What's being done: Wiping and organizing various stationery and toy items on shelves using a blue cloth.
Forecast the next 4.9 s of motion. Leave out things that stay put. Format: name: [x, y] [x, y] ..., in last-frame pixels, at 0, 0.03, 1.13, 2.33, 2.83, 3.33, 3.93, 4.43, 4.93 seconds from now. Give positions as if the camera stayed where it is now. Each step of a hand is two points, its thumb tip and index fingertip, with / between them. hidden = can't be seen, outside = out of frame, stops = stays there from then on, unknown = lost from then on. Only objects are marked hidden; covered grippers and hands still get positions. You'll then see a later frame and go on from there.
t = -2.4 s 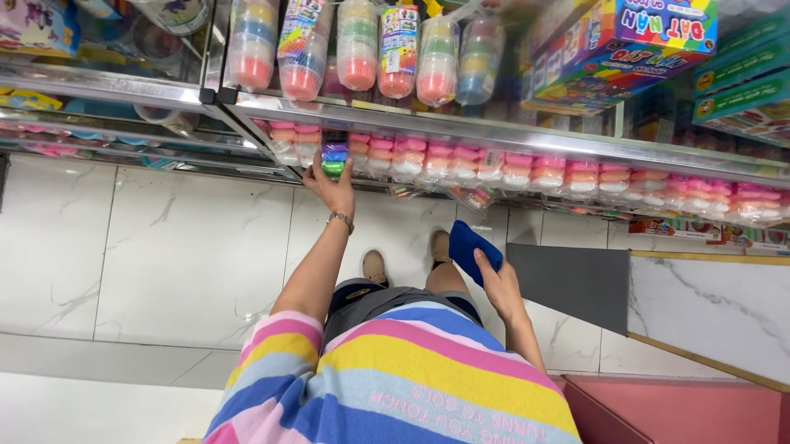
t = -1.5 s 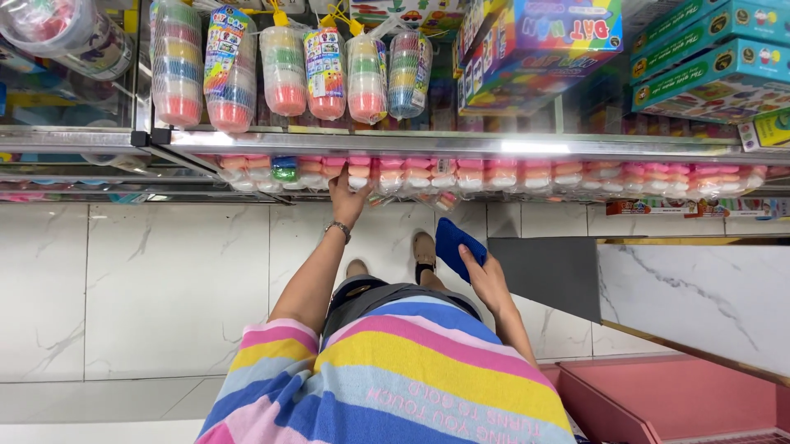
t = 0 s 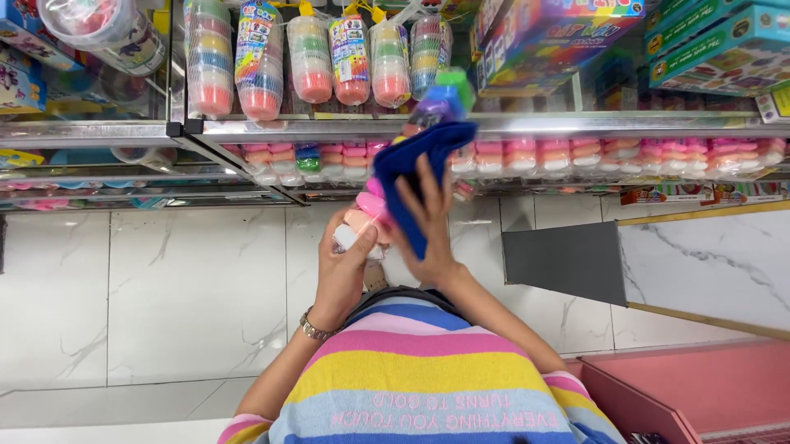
blue cloth: [417, 173] [399, 190] [489, 146] [502, 222] [500, 230] [499, 230] [483, 230] [461, 205] [458, 159]
rainbow clay pack with white label: [405, 166] [402, 159] [483, 182] [341, 167] [332, 159] stops
rainbow clay pack with blue label: hidden hidden hidden hidden [373, 165] [373, 165] [374, 174] [380, 198] [406, 220]
left hand: [369, 234]/[359, 211] [364, 228]/[356, 208] [395, 217]/[427, 227] [354, 182]/[333, 166] [384, 162]/[378, 173] [398, 175]/[395, 175] [378, 200]/[354, 184] [365, 243]/[354, 209] [381, 267]/[381, 223]
right hand: [399, 213]/[413, 171] [388, 224]/[400, 184] [556, 174]/[520, 146] [538, 224]/[514, 213] [535, 231]/[511, 220] [534, 232]/[511, 222] [517, 227]/[494, 220] [465, 216]/[459, 203] [443, 184]/[451, 157]

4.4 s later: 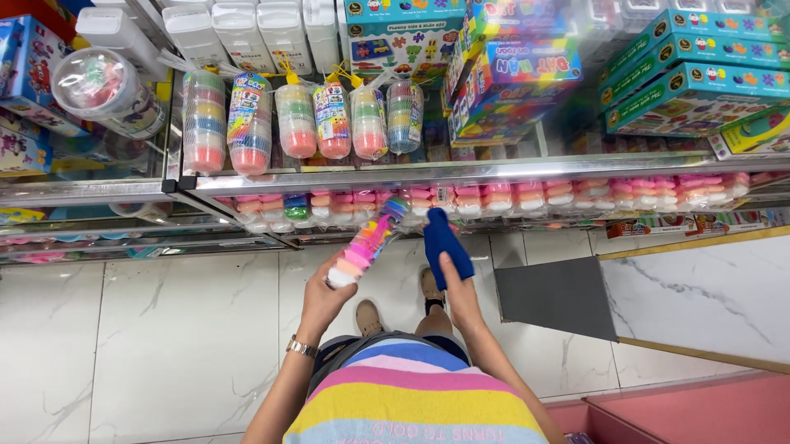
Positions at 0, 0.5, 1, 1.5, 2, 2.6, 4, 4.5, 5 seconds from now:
blue cloth: [446, 247] [438, 205] [428, 215] [421, 230] [427, 247] [481, 259] [479, 259] [463, 261] [470, 259]
rainbow clay pack with blue label: [368, 242] [390, 264] [393, 258] [440, 222] [443, 249] [350, 235] [347, 205] stops
rainbow clay pack with blue bunny label: hidden hidden hidden hidden hidden [391, 208] [402, 196] [389, 207] [388, 225]
left hand: [354, 285]/[343, 252] [367, 310]/[366, 267] [377, 301]/[368, 258] [401, 288]/[397, 260] [383, 286]/[393, 279] [351, 269]/[337, 256] [415, 208]/[389, 184] [399, 226]/[373, 205] [378, 260]/[361, 232]
right hand: [449, 257]/[444, 245] [425, 229]/[432, 204] [415, 245]/[432, 215] [483, 230]/[449, 213] [473, 247]/[449, 235] [513, 260]/[490, 250] [509, 257]/[487, 252] [494, 258]/[471, 255] [490, 255]/[473, 251]

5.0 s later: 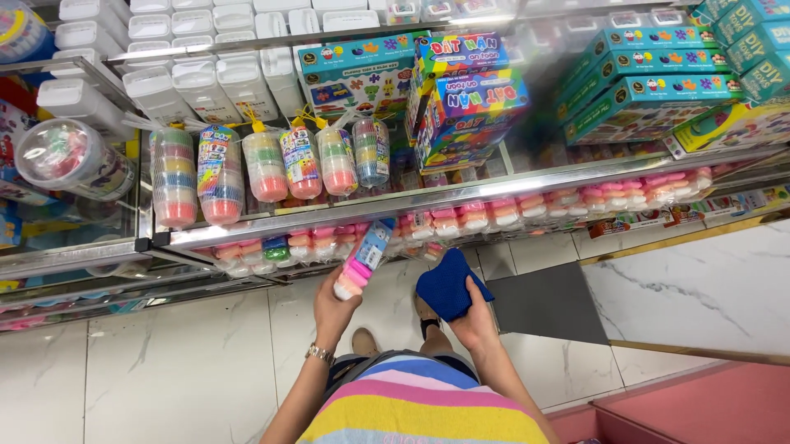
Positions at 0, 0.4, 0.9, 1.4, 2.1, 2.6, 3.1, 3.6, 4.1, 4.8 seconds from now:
blue cloth: [451, 284] [369, 293] [428, 236] [446, 232] [479, 230] [482, 265] [482, 285] [488, 291] [490, 297] [481, 286]
rainbow clay pack with blue bunny label: [364, 260] [387, 292] [376, 298] [380, 284] [449, 292] [434, 300] [353, 269] [347, 234] [355, 240] [355, 240]
rainbow clay pack with barcode sticker: [420, 224] [420, 224] [420, 224] [420, 224] [420, 224] [420, 224] [420, 224] [420, 224] [420, 224] [395, 224]
left hand: [358, 296]/[339, 269] [355, 333]/[349, 295] [357, 343]/[348, 297] [358, 338]/[345, 292] [390, 347]/[393, 305] [378, 348]/[383, 315] [356, 301]/[347, 284] [362, 226]/[332, 228] [393, 242]/[392, 252] [400, 231]/[386, 230]
right hand: [470, 279]/[453, 275] [378, 333]/[367, 299] [416, 262]/[426, 234] [420, 263]/[432, 237] [532, 265]/[508, 239] [512, 274]/[488, 255] [514, 289]/[492, 275] [524, 293]/[499, 281] [524, 300]/[499, 290] [515, 286]/[488, 279]

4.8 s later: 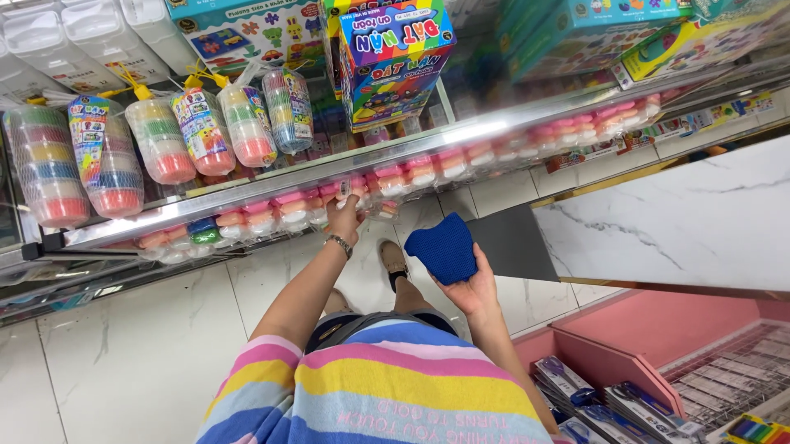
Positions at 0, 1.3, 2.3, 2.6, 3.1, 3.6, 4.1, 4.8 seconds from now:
blue cloth: [443, 248] [405, 207] [333, 242] [413, 204] [436, 240] [444, 219] [473, 218] [481, 220]
rainbow clay pack with barcode sticker: [344, 192] [309, 322] [311, 298] [366, 316] [377, 297] [351, 220] [344, 186] [354, 194]
left hand: [357, 197]/[343, 196] [306, 333]/[291, 294] [329, 325]/[299, 295] [350, 356]/[338, 315] [355, 342]/[350, 309] [368, 234]/[344, 229] [352, 178]/[319, 183] [418, 182]/[380, 183]
right hand: [477, 244]/[451, 239] [401, 228]/[410, 204] [397, 234]/[358, 228] [465, 222]/[440, 212] [470, 235]/[438, 225] [479, 206]/[450, 204] [506, 204]/[478, 206] [512, 204]/[485, 208]

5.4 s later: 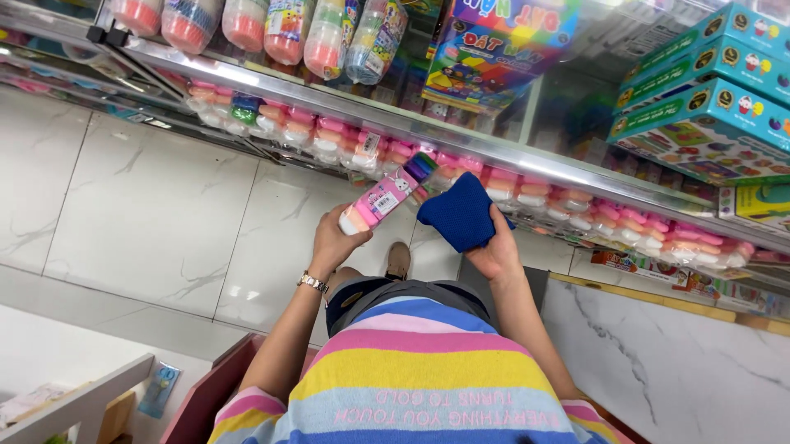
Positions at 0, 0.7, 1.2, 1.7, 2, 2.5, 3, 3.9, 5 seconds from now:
blue cloth: [460, 212] [359, 210] [361, 226] [375, 178] [506, 133] [474, 174] [532, 204] [519, 235] [476, 198]
rainbow clay pack with pink bunny label: [388, 194] [377, 210] [390, 198] [425, 179] [440, 228] [422, 243] [379, 197] [417, 151] [395, 160]
rainbow clay pack with white label: hidden hidden hidden hidden hidden hidden hidden [458, 167] [404, 210]
left hand: [368, 236]/[346, 204] [351, 270]/[333, 248] [365, 262]/[344, 226] [385, 269]/[366, 227] [381, 294]/[372, 245] [344, 279]/[353, 247] [364, 238]/[353, 216] [439, 167]/[418, 141] [379, 246]/[376, 221]
right hand: [495, 206]/[469, 199] [359, 255]/[346, 209] [365, 278]/[349, 237] [453, 190]/[417, 182] [551, 173]/[520, 158] [515, 193]/[500, 196] [577, 216]/[552, 192] [560, 249]/[535, 228] [512, 196]/[488, 187]

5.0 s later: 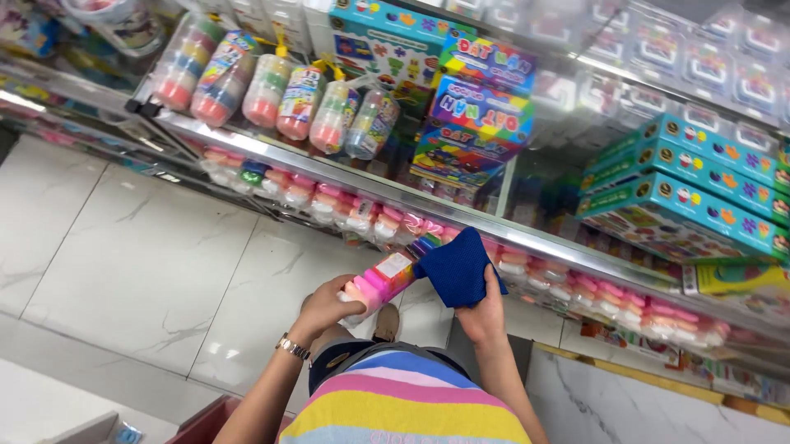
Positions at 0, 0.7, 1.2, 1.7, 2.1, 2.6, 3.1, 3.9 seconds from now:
blue cloth: [458, 266] [380, 241] [376, 260] [436, 230] [402, 255] [380, 238] [435, 228] [491, 252]
rainbow clay pack with white label: [389, 274] [338, 305] [357, 309] [366, 278] [364, 251] [412, 274] [420, 293] [379, 281]
left hand: [361, 307]/[362, 282] [312, 354]/[303, 311] [338, 348]/[331, 306] [329, 340]/[327, 295] [348, 330]/[340, 287] [347, 337]/[365, 302] [340, 329]/[366, 309] [339, 331]/[340, 293]
right hand: [490, 267]/[470, 257] [379, 257]/[387, 235] [380, 286]/[379, 258] [416, 269]/[433, 230] [399, 278]/[388, 243] [438, 255]/[418, 248] [483, 256]/[465, 254] [489, 266]/[496, 246]

